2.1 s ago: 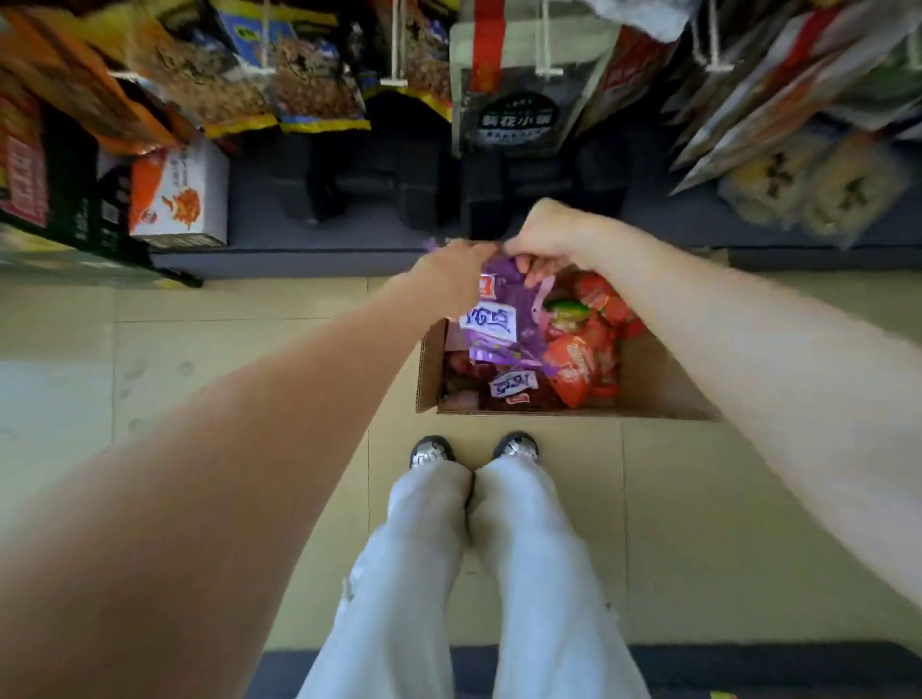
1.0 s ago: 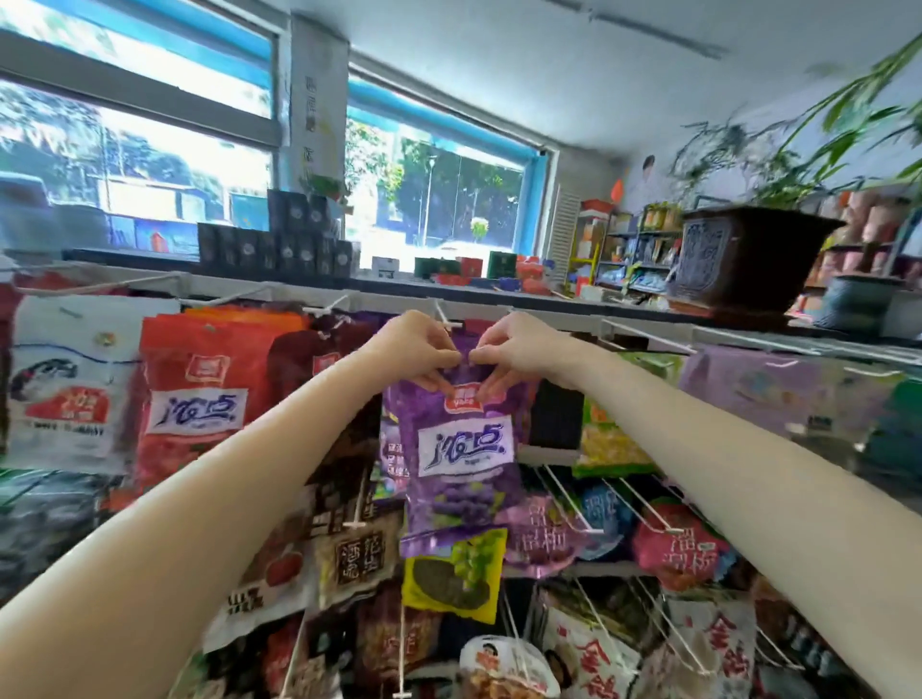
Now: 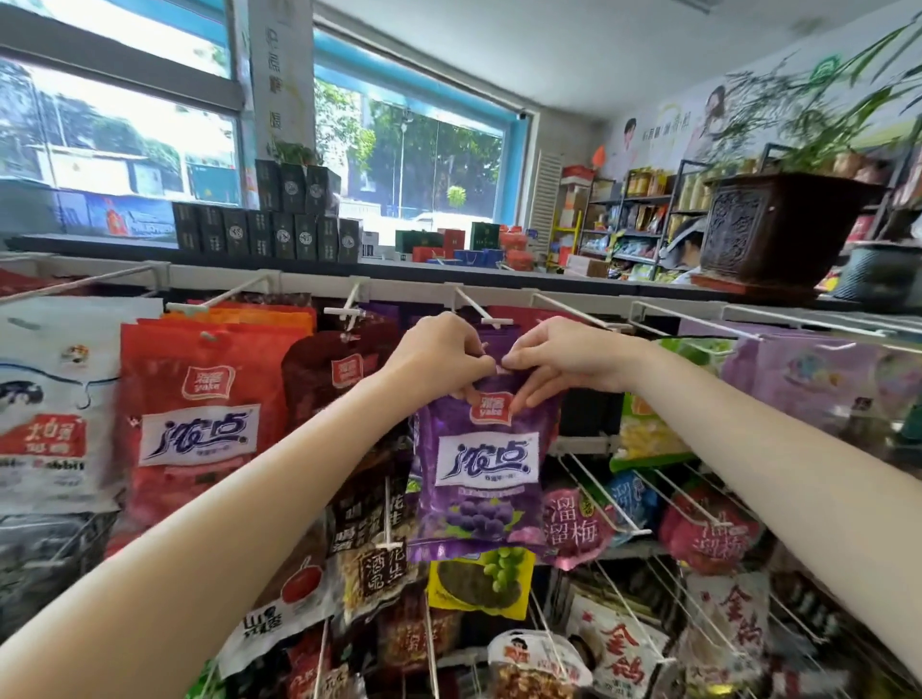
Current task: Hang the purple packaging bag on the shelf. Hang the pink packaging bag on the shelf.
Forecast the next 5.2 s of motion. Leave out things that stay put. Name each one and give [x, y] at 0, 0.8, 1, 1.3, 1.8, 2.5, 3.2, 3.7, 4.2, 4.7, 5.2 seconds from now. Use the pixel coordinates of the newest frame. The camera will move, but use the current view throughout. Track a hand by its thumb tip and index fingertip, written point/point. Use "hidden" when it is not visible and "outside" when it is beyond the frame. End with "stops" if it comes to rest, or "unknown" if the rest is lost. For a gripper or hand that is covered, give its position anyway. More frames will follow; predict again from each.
purple grape candy bag: [483, 454] [351, 457] [352, 429] [353, 424] [359, 422] [351, 392] stops
light pink star candy bag: outside outside outside outside outside outside outside outside outside [582, 657] [309, 593]
left hand: [485, 357]/[479, 373] [331, 353]/[335, 365] [328, 324]/[332, 333] [326, 314]/[332, 320] [321, 378]/[335, 322] [500, 574]/[508, 528] outside outside outside [552, 583]/[537, 579] [340, 439]/[323, 462]
right hand: [499, 363]/[498, 375] [367, 355]/[364, 368] [356, 326]/[358, 331] [358, 319]/[361, 325] [365, 361]/[370, 325] [518, 537]/[494, 513] outside outside outside [595, 528]/[573, 515] [366, 442]/[371, 457]

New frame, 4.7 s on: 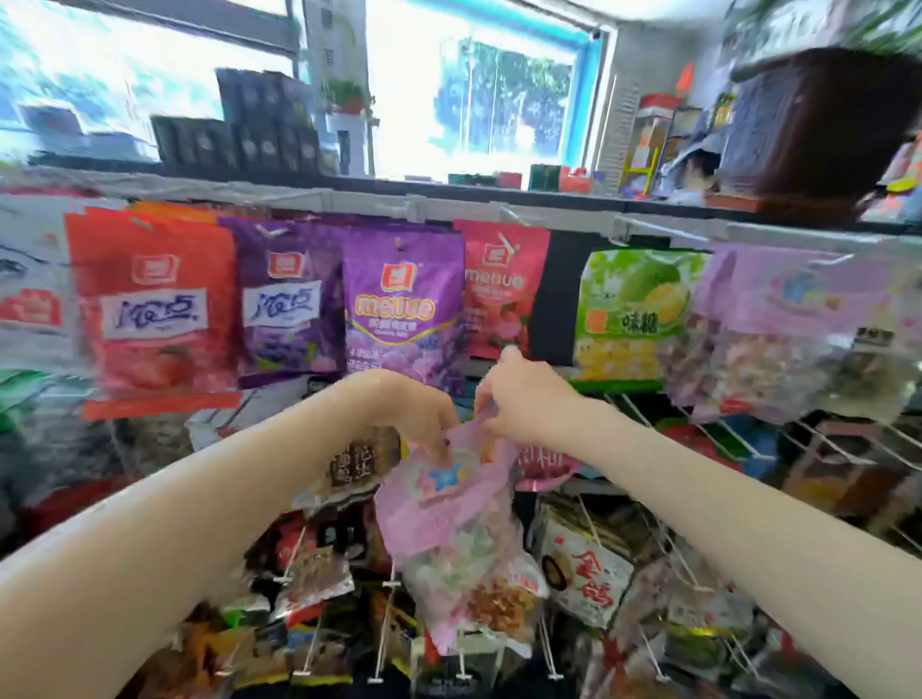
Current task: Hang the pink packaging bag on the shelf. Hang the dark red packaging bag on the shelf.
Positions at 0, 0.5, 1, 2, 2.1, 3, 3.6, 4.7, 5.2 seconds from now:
light pink star candy bag: [454, 526] [180, 424] [192, 412] [825, 471] [832, 459] [843, 342] [816, 344] hidden hidden
left hand: [443, 465]/[437, 464] [230, 310]/[204, 323] [192, 319]/[154, 321] [786, 342]/[778, 345] [785, 333]/[777, 336] [817, 245]/[808, 250] [764, 273]/[785, 238] outside outside
right hand: [487, 420]/[476, 410] [249, 312]/[243, 321] [237, 318]/[247, 328] [859, 354]/[866, 359] [869, 353]/[885, 360] [862, 248]/[885, 257] [856, 250]/[838, 252] outside outside

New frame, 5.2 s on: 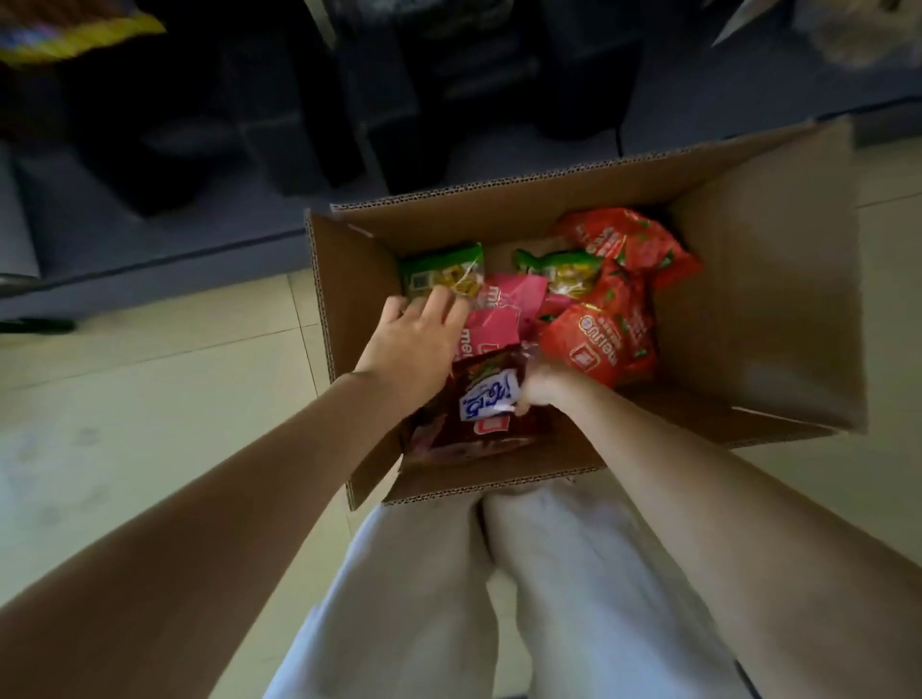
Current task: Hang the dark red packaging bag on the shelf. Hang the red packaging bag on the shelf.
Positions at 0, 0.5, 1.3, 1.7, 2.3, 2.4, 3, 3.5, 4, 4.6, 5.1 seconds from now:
red Meijue gummy bag: [627, 241] [627, 241] [627, 241] [627, 241] [627, 241] [627, 241] [627, 241] [627, 241] [627, 241] [627, 241] [787, 297]

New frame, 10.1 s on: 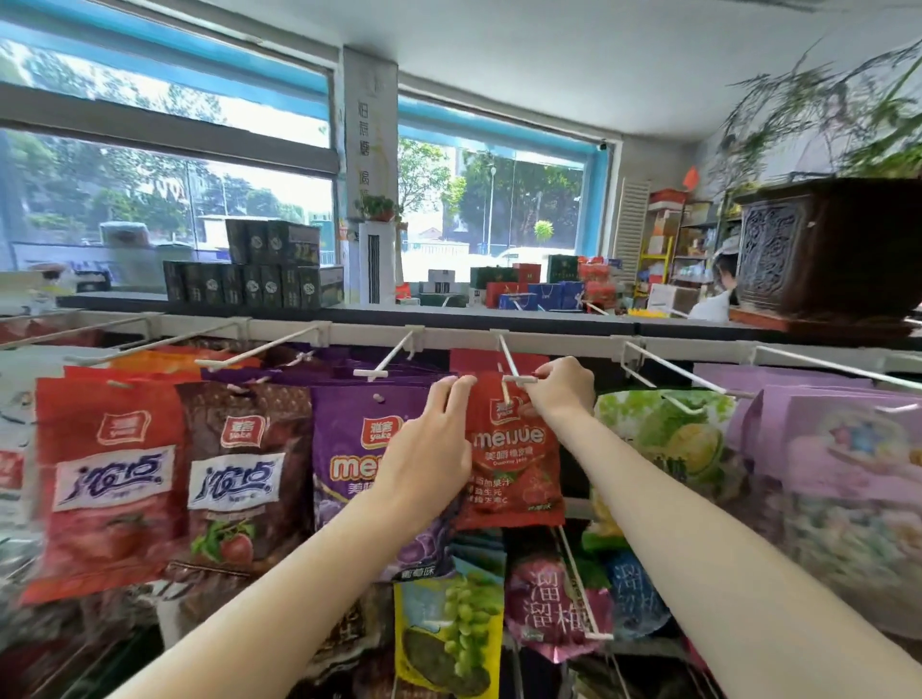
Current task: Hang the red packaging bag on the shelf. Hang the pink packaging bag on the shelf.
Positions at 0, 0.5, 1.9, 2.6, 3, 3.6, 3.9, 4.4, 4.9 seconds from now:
red Meijue gummy bag: [507, 454] [497, 370] [497, 370] [497, 370] [497, 370] [497, 370] [497, 370] hidden hidden
pink Meijue gummy bag: hidden hidden outside outside [519, 558] [512, 478] [514, 501] [502, 451] hidden
left hand: [461, 426]/[471, 369] [555, 688]/[572, 641] outside [613, 627]/[594, 632] [477, 429]/[462, 443] [489, 379]/[472, 397] [476, 384]/[464, 391] [478, 501]/[505, 452] outside
right hand: [517, 375]/[520, 389] [597, 567]/[575, 567] outside [690, 654]/[691, 616] [545, 423]/[547, 442] [533, 383]/[533, 406] [529, 394]/[527, 415] [576, 411]/[565, 383] outside

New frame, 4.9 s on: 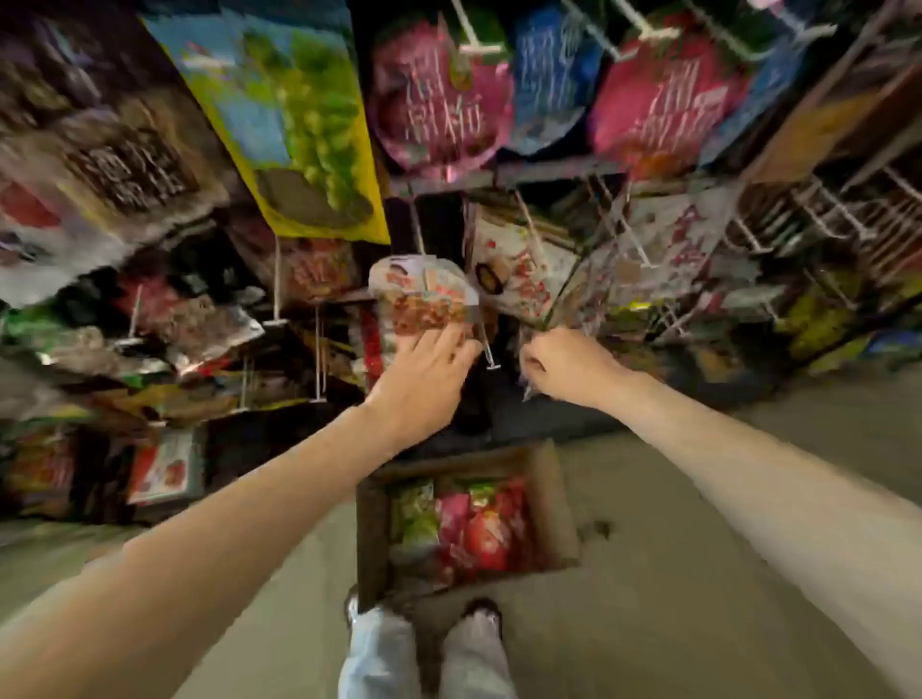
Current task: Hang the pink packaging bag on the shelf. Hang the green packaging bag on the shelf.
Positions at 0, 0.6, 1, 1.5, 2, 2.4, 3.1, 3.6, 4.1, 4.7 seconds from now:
green durian candy bag: [415, 519] [415, 519] [414, 513] [448, 473] [452, 210] outside outside outside outside hidden
left hand: [450, 378]/[468, 344] [418, 520]/[432, 491] [395, 535]/[410, 515] [420, 475]/[433, 460] [472, 35]/[473, 2] unknown
right hand: [529, 357]/[537, 378] [471, 528]/[468, 533] [424, 537]/[425, 537] [465, 446]/[457, 453] outside unknown

